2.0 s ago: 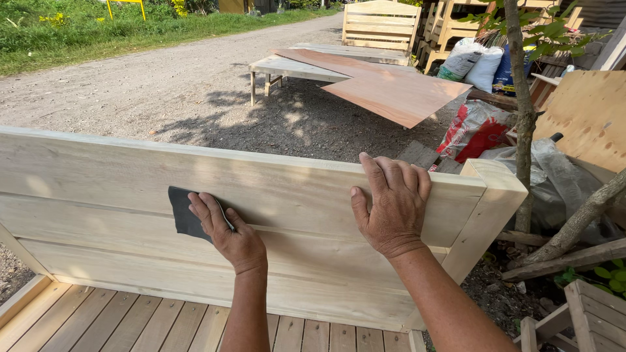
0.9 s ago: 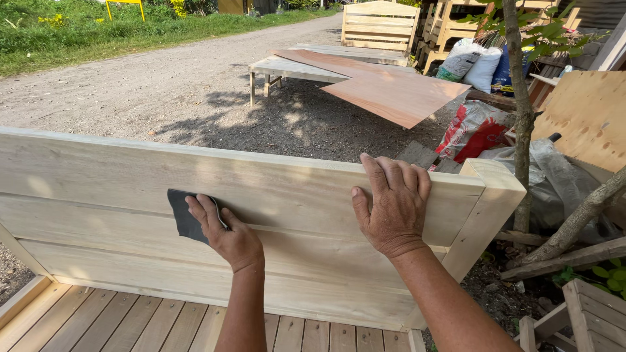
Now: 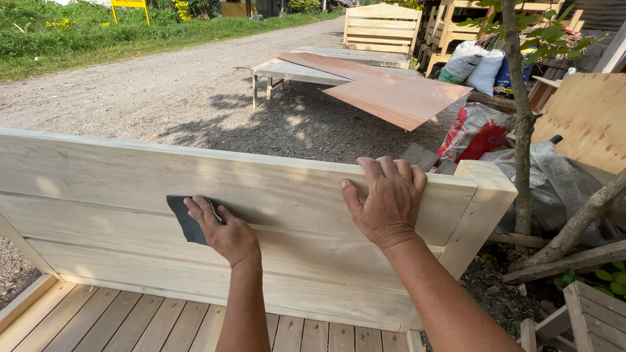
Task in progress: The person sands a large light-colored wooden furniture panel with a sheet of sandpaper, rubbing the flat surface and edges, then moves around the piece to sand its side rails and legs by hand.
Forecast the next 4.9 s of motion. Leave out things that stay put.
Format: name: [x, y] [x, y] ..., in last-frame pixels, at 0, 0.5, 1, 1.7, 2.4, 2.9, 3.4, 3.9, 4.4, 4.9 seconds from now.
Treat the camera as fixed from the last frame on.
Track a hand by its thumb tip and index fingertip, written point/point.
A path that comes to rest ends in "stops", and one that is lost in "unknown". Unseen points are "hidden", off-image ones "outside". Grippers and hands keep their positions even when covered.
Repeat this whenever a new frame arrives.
dark gray sandpaper sheet: [193, 219] [218, 227] [253, 213] [192, 200] [240, 207] [216, 215] [190, 205] [195, 213] [188, 211] [203, 230]
left hand: [221, 208]/[197, 194] [243, 218]/[222, 197] [282, 218]/[270, 189] [229, 196]/[210, 174] [271, 225]/[267, 192] [245, 219]/[232, 194] [224, 206]/[203, 184] [230, 213]/[212, 191] [222, 210]/[202, 189] [233, 229]/[211, 210]
right hand: [345, 184]/[361, 161] [337, 192]/[361, 160] [353, 200]/[362, 161] [357, 204]/[349, 164] [355, 206]/[349, 164] [356, 207]/[350, 163] [354, 207]/[351, 164] [350, 207]/[352, 165] stops

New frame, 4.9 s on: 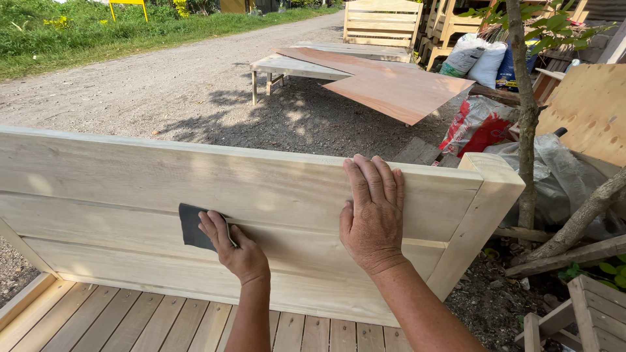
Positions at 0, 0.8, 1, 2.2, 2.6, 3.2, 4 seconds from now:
dark gray sandpaper sheet: [202, 227] [215, 246] [190, 244] [204, 248] [207, 251] [195, 242] [212, 256]
left hand: [232, 226]/[210, 206] [238, 240]/[216, 223] [214, 235]/[192, 221] [223, 240]/[203, 224] [226, 241]/[204, 226] [220, 234]/[198, 218] [236, 251]/[218, 230]

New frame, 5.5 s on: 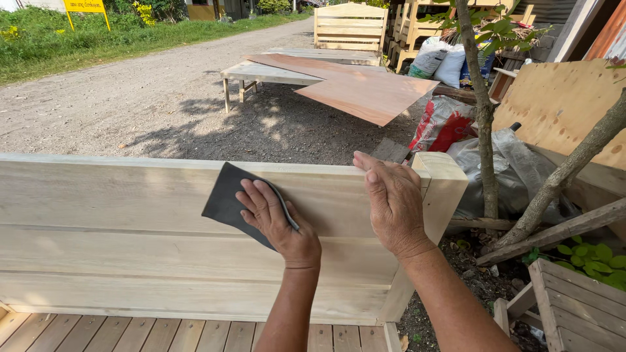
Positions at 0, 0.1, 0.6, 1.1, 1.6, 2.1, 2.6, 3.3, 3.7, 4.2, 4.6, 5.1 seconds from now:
dark gray sandpaper sheet: [245, 203] [291, 203] [300, 197] [292, 195] [276, 198] [289, 192] [278, 185] [183, 194] [255, 185] [292, 196] [210, 204] [242, 199]
left hand: [288, 205]/[263, 180] [330, 214]/[313, 181] [340, 219]/[332, 180] [334, 210]/[317, 175] [321, 199]/[297, 173] [338, 199]/[313, 168] [324, 191]/[301, 162] [226, 197]/[199, 171] [283, 212]/[290, 177] [332, 216]/[321, 179] [248, 217]/[235, 190] [274, 230]/[273, 192]
right hand: [371, 172]/[358, 156] [374, 168]/[357, 155] [403, 170]/[384, 158] [402, 168]/[380, 159] [400, 172]/[404, 136] [403, 181]/[409, 137] [444, 174]/[429, 135] [404, 185]/[390, 162] [396, 186]/[383, 168] [398, 183]/[382, 168] [392, 182]/[381, 169] [392, 183]/[383, 170]

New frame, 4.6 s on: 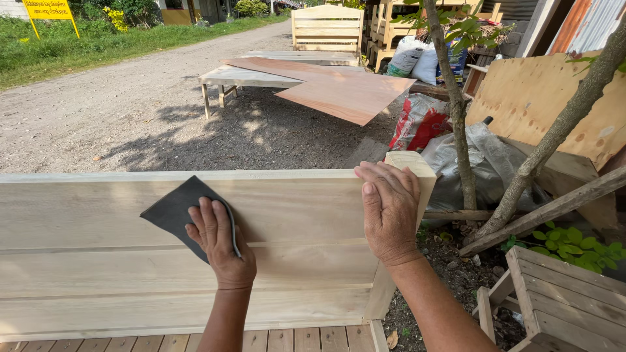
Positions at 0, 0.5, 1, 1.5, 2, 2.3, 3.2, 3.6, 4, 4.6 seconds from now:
dark gray sandpaper sheet: [189, 214] [222, 207] [191, 205] [295, 188] [126, 205] [260, 186] [120, 184] [238, 183] [379, 171] [365, 251]
left hand: [229, 225]/[214, 198] [257, 236]/[253, 198] [226, 226]/[219, 195] [330, 210]/[323, 167] [180, 188]/[175, 162] [286, 189]/[292, 165] [167, 176]/[169, 162] [272, 180]/[274, 161] [389, 206]/[410, 170] [371, 278]/[393, 252]
right hand: [368, 182]/[357, 170] [369, 183]/[359, 170] [372, 182]/[365, 172] [373, 180]/[364, 171] [367, 180]/[358, 170] [367, 180]/[359, 170] [367, 181]/[361, 169] [394, 174]/[382, 160] [459, 170]/[437, 152] [425, 178]/[403, 168]

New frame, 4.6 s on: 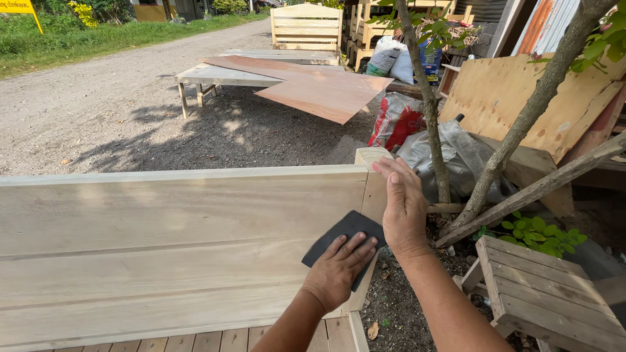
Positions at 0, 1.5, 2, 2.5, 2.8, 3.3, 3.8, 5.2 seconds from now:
dark gray sandpaper sheet: [344, 246] [290, 291] [307, 274] [313, 274] [295, 295] [206, 274] [174, 276] [433, 194]
left hand: [351, 272]/[371, 246] [300, 314]/[319, 284] [305, 298]/[330, 272] [316, 298]/[335, 271] [294, 326]/[318, 296] [237, 286]/[232, 257] [205, 268]/[170, 260] [405, 183]/[408, 174]
right hand: [396, 173]/[376, 165] [325, 174]/[325, 158] [331, 170]/[330, 162] [334, 182]/[336, 154] [344, 201]/[347, 163] [346, 195]/[352, 162] [351, 195]/[354, 162] [488, 223]/[429, 189]

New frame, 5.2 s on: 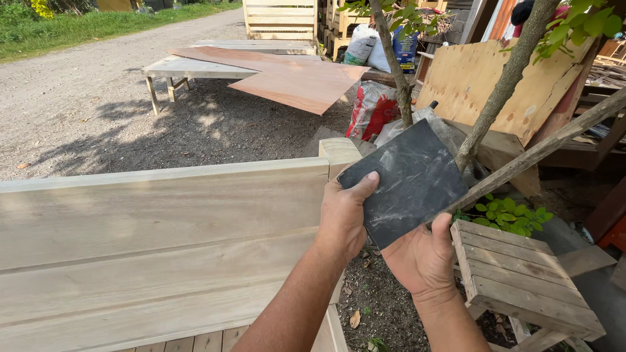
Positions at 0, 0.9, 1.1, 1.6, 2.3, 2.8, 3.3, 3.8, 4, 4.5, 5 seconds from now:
dark gray sandpaper sheet: [403, 183] [383, 183] [378, 170] [354, 139] [347, 146] [378, 164] [373, 199] [367, 163] [359, 234] [350, 226] [343, 210]
left hand: [375, 173]/[378, 164] [340, 142]/[330, 164] [339, 144]/[330, 165] [327, 153]/[324, 132] [323, 161]/[324, 143] [324, 162]/[326, 146] [324, 164]/[326, 145] [329, 153]/[323, 139] [324, 147]/[321, 161] [309, 155]/[305, 169] [301, 176]/[296, 194]
right hand: [455, 210]/[400, 178] [389, 190]/[371, 182] [383, 164]/[358, 163] [352, 141]/[358, 153] [343, 160]/[354, 139] [376, 164]/[359, 162] [374, 193]/[355, 190] [372, 169]/[354, 170] [354, 218]/[341, 221] [345, 205]/[328, 209] [335, 189]/[313, 195]

